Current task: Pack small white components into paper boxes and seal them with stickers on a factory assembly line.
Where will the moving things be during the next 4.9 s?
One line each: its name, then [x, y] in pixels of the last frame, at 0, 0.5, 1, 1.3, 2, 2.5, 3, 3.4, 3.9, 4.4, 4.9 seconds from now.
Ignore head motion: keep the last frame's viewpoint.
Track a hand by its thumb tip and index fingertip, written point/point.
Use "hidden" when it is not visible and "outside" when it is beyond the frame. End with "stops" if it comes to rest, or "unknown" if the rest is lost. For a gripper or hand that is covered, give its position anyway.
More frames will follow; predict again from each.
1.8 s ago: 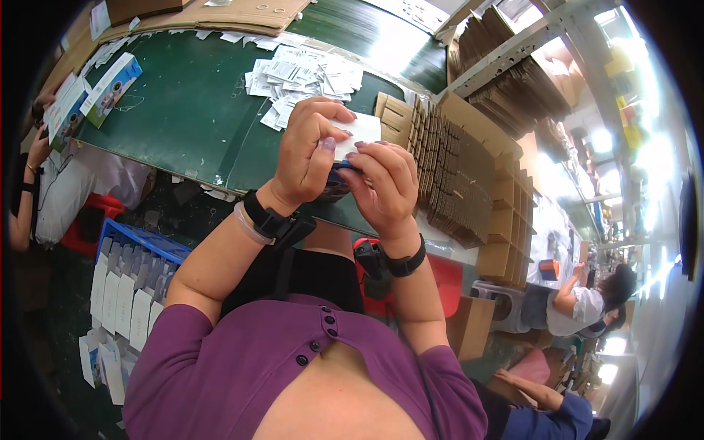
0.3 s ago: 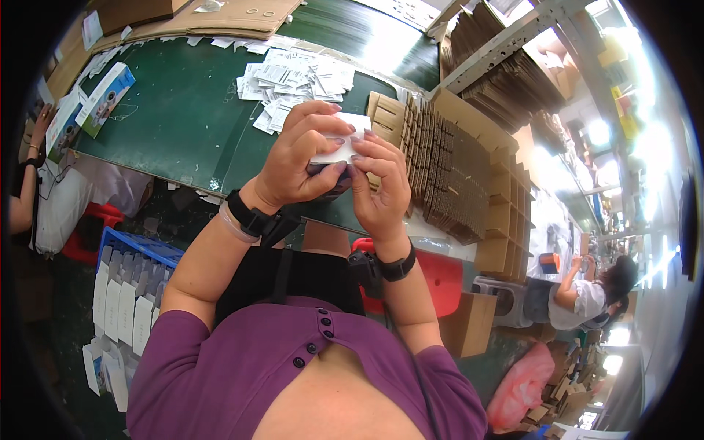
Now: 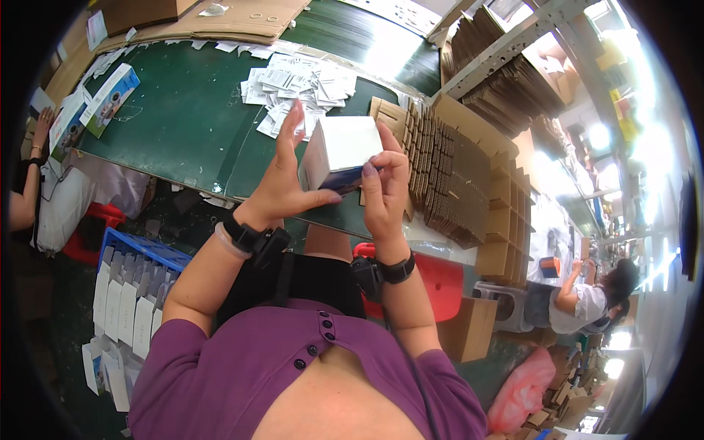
blue and white product box: [341, 154] [241, 125] [125, 109] [108, 100] hidden hidden [109, 105] stops
blue and white product box: hidden hidden hidden hidden [167, 340] [165, 332] [186, 229] [258, 180] [266, 179] [236, 162] [240, 165]
plastic tray with white device: hidden hidden hidden hidden hidden hidden [198, 238] [280, 200] [298, 200] [304, 192] [312, 181]
left hand: [337, 185]/[314, 129] [236, 167]/[223, 124] [130, 128]/[121, 109] [118, 112]/[103, 103] [136, 339]/[129, 342] [174, 350]/[150, 337] [173, 247]/[147, 213] [232, 194]/[220, 156] [241, 188]/[234, 153] [222, 175]/[214, 142] [238, 196]/[234, 154]
right hand: [364, 165]/[371, 156] [384, 172]/[392, 150] [352, 175]/[349, 158] [351, 181]/[348, 166] [314, 198]/[311, 187] [313, 204]/[308, 195] [290, 248]/[278, 217] [308, 222]/[307, 182] [304, 197]/[308, 182] [324, 213]/[335, 197] [322, 196]/[332, 184]

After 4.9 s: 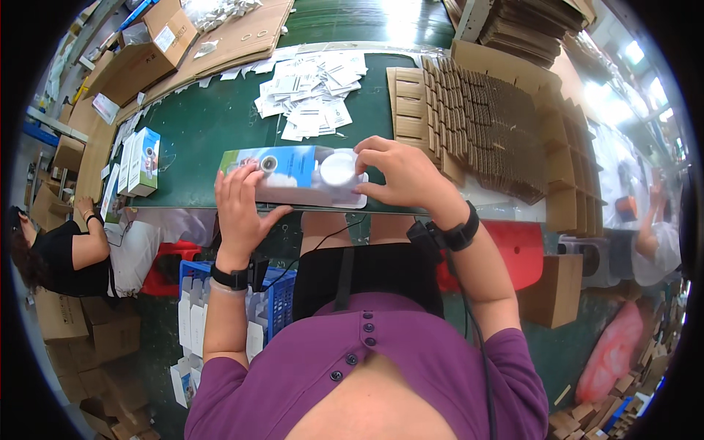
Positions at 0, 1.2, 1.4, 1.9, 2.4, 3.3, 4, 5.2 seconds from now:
blue and white product box: [275, 175] [269, 173] [274, 168] [274, 170] [278, 167] [279, 168] [321, 133] [351, 147]
plastic tray with white device: [339, 172] [344, 165] [344, 165] [344, 165] [344, 165] [345, 163] [318, 116] hidden
small folded white leaflet: hidden [347, 96] [360, 110] [343, 133] [349, 154] [344, 156] hidden hidden
left hand: [282, 203]/[261, 168] [328, 192]/[315, 137] [339, 174]/[319, 126] [321, 127]/[319, 131] [325, 184]/[316, 136] [324, 186]/[315, 136] [346, 148]/[281, 94] [323, 123]/[328, 98]
right hand: [358, 183]/[366, 168] [355, 97]/[359, 85] [362, 99]/[356, 97] [363, 124]/[363, 122] [360, 152]/[363, 139] [345, 175]/[347, 151] [372, 150]/[388, 107] [368, 119]/[355, 97]

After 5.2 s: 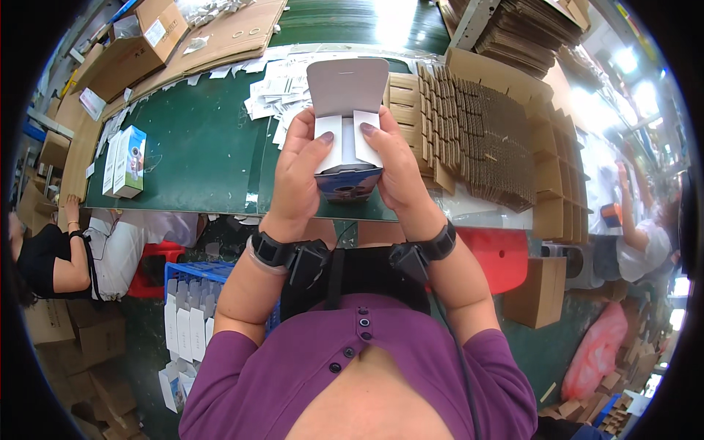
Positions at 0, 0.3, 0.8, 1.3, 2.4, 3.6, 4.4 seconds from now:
left hand: [319, 131]/[325, 106] [326, 133]/[324, 105] [327, 130]/[325, 126] [326, 135]/[327, 125] [326, 162]/[318, 143] [325, 166]/[322, 145] [325, 150]/[334, 134]
right hand: [365, 129]/[351, 105] [363, 136]/[354, 108] [376, 139]/[356, 118] [359, 167]/[347, 133] [365, 164]/[346, 143] [371, 163]/[354, 126] [371, 159]/[352, 146]

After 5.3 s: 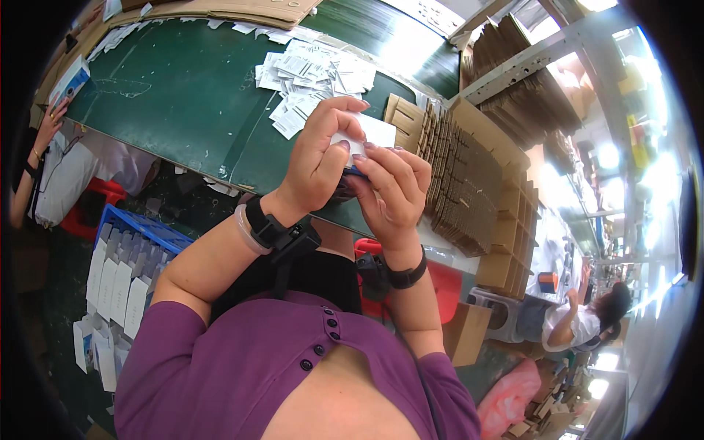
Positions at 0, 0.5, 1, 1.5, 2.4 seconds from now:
left hand: [338, 147]/[353, 137] [339, 148]/[355, 139] [341, 147]/[355, 141] [345, 176]/[355, 150] [360, 180]/[352, 129]
right hand: [355, 174]/[359, 160] [360, 179]/[357, 173] [364, 180]/[361, 178] [364, 181]/[376, 171] [384, 178]/[390, 168]

